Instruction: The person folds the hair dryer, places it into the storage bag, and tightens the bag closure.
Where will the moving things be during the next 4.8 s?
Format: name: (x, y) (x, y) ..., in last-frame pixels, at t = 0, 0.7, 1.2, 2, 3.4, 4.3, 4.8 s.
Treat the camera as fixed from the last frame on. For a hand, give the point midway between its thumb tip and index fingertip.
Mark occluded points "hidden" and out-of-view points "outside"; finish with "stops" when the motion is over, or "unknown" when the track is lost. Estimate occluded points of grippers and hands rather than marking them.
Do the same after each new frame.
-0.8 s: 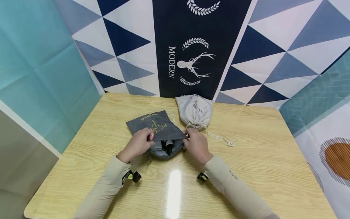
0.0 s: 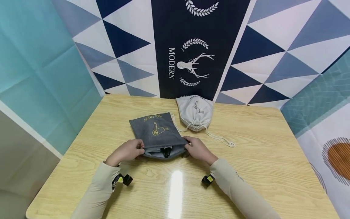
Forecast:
dark gray drawstring bag with gold print: (159, 134) (159, 134) (159, 135) (159, 134) (158, 124) (159, 125) (160, 128)
left hand: (149, 150) (148, 148) (148, 151) (137, 150) (131, 134) (137, 131) (133, 130)
right hand: (189, 141) (185, 144) (186, 147) (193, 151) (214, 139) (216, 136) (213, 136)

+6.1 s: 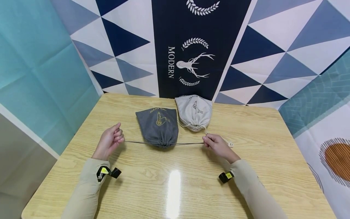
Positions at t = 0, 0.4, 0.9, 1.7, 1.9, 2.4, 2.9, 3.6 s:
dark gray drawstring bag with gold print: (159, 127) (159, 123) (158, 114) stops
left hand: (122, 128) (124, 124) (124, 112) (126, 120) (126, 122) (123, 124) (120, 127) (123, 129)
right hand: (211, 142) (209, 139) (202, 134) (210, 127) (213, 129) (219, 132) (220, 134) (221, 138)

